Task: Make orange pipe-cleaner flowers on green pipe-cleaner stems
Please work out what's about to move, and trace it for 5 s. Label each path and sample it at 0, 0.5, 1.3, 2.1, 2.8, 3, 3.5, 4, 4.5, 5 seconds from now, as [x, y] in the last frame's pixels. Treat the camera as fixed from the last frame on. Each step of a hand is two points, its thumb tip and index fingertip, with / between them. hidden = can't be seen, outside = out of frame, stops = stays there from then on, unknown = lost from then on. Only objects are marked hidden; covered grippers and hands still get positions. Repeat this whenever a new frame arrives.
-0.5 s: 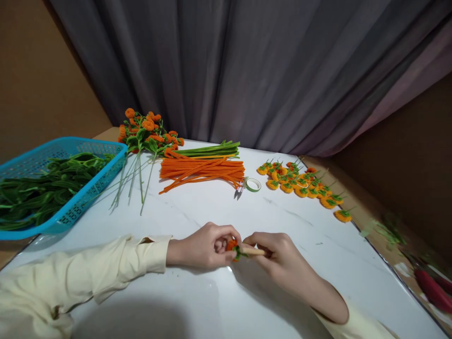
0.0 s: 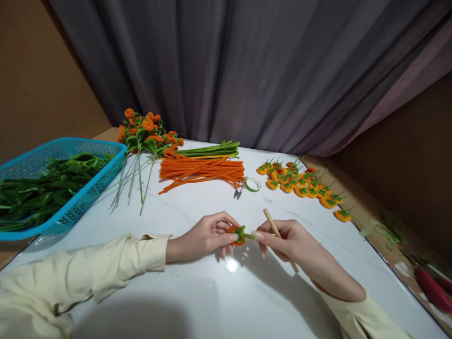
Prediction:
orange pipe-cleaner flower with green stem: [238, 234] [238, 227] [240, 234] [241, 253] [240, 251] [239, 252] [237, 238] [233, 240] [237, 237] [238, 238]
thin wooden stick: [280, 240] [267, 245] [270, 241] [264, 238] [249, 238] [244, 237] [268, 219] [245, 237] [257, 231] [258, 225]
left hand: [241, 237]/[238, 233] [234, 234]/[235, 232] [244, 240]/[235, 238] [243, 261]/[236, 258] [244, 247]/[246, 259] [245, 251]/[244, 260] [242, 233]/[241, 232] [243, 236]/[245, 240] [242, 229]/[239, 231] [240, 231]/[236, 229]
right hand: [248, 233]/[254, 249] [239, 234]/[245, 251] [243, 237]/[250, 248] [254, 253]/[248, 254] [253, 247]/[250, 253] [253, 247]/[252, 256] [252, 223]/[253, 231] [246, 237]/[245, 244] [252, 232]/[250, 242] [247, 227]/[254, 240]

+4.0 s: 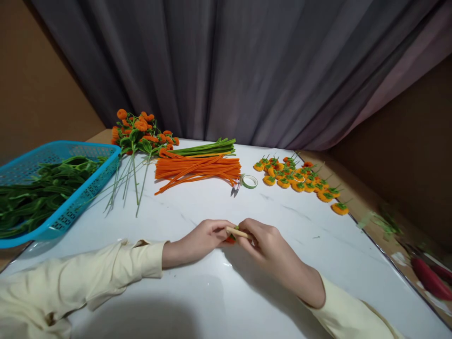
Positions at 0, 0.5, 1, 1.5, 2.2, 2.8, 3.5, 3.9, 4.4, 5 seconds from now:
orange pipe-cleaner flower with green stem: [230, 238] [233, 236] [234, 236] [238, 234] [230, 223] [233, 226] [235, 226] [236, 229] [236, 232] [235, 237]
thin wooden stick: [242, 234] [253, 228] [254, 222] [257, 223] [277, 284] [271, 273] [270, 273] [269, 269] [269, 270] [268, 265]
left hand: [239, 234]/[241, 238] [237, 227]/[235, 229] [236, 229]/[232, 227] [239, 232]/[236, 230] [232, 227]/[231, 220] [234, 231]/[231, 225] [236, 224]/[229, 221] [238, 229]/[229, 225] [238, 231]/[227, 227] [240, 235]/[229, 227]
right hand: [242, 235]/[241, 242] [248, 230]/[246, 240] [243, 225]/[251, 237] [248, 221]/[246, 224] [241, 235]/[229, 227] [239, 233]/[230, 230] [240, 230]/[231, 227] [244, 237]/[229, 231] [246, 242]/[229, 232] [248, 245]/[227, 236]

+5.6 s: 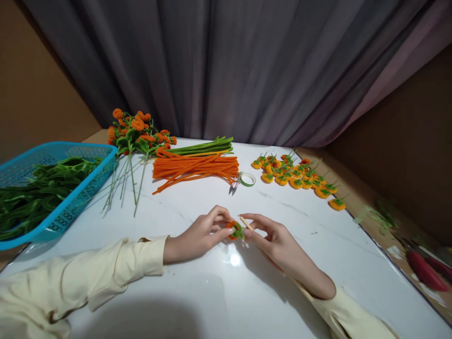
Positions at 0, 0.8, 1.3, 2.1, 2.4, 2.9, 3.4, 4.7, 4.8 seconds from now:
orange pipe-cleaner flower with green stem: [235, 231] [234, 228] [234, 231] [230, 231] [229, 228] [229, 230] [230, 231] [225, 229] [225, 229]
thin wooden stick: [270, 251] [279, 251] [272, 255] [270, 254] [266, 250] [263, 253] [264, 253] hidden hidden
left hand: [235, 230]/[231, 224] [233, 223]/[233, 222] [237, 225]/[236, 225] [232, 229]/[229, 227] [231, 223]/[228, 224] [231, 222]/[229, 226] [233, 223]/[231, 227] [227, 218]/[227, 225] [227, 219]/[227, 226]
right hand: [243, 227]/[239, 218] [247, 217]/[240, 218] [239, 227]/[238, 236] [236, 225]/[237, 239] [238, 227]/[238, 231] [235, 227]/[233, 233] [236, 226]/[234, 231] [243, 244]/[223, 223] [249, 253]/[224, 222]

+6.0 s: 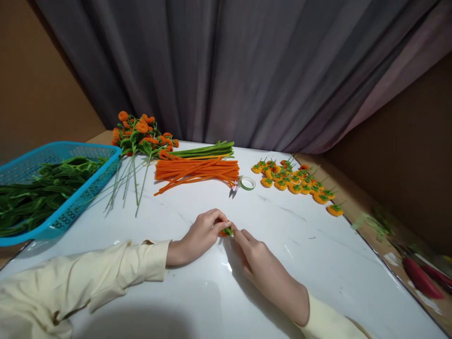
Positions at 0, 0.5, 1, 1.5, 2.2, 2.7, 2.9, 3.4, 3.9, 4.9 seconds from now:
orange pipe-cleaner flower with green stem: [226, 231] [224, 229] [224, 223] [233, 228] [235, 232] [235, 231] [234, 232] [235, 232] [236, 227] [239, 224]
thin wooden stick: [258, 247] [258, 234] [259, 223] stops
left hand: [229, 222]/[228, 228] [229, 219]/[227, 225] [228, 215]/[225, 219] [235, 224]/[231, 223] [236, 228]/[233, 225] [237, 227]/[233, 225] [237, 228]/[233, 224] [238, 229]/[233, 226] [236, 225]/[230, 222] [236, 224]/[237, 224]
right hand: [250, 257]/[227, 227] [248, 245]/[226, 224] [242, 219]/[233, 214] [245, 228]/[234, 224] [246, 229]/[239, 231] [242, 227]/[239, 225] [242, 228]/[238, 229] [247, 229]/[238, 229] [247, 228]/[241, 230] [244, 224]/[244, 230]

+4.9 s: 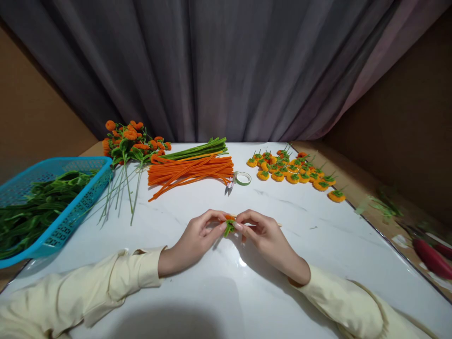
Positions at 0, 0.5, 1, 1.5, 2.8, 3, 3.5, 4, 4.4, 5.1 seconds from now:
orange pipe-cleaner flower with green stem: [230, 223] [226, 224] [226, 226] [227, 226] [224, 231] [225, 230] [226, 231] [227, 231] [227, 231] [232, 225]

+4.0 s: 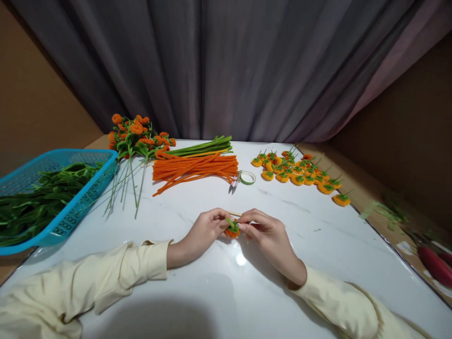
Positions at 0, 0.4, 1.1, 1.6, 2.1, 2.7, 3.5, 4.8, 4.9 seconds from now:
left hand: [238, 219]/[232, 223] [236, 221]/[229, 218] [232, 221]/[237, 216] [238, 226]/[241, 215] [241, 231]/[245, 219] [238, 232]/[241, 223] [236, 224]/[242, 217] [237, 228]/[233, 224] [236, 224]/[232, 219]
right hand: [238, 223]/[237, 227] [237, 222]/[237, 226] [244, 216]/[244, 225] [245, 216]/[248, 227] [246, 220]/[248, 229] [246, 221]/[248, 232] [248, 224]/[251, 230] [244, 229]/[239, 235] [244, 225]/[239, 222]

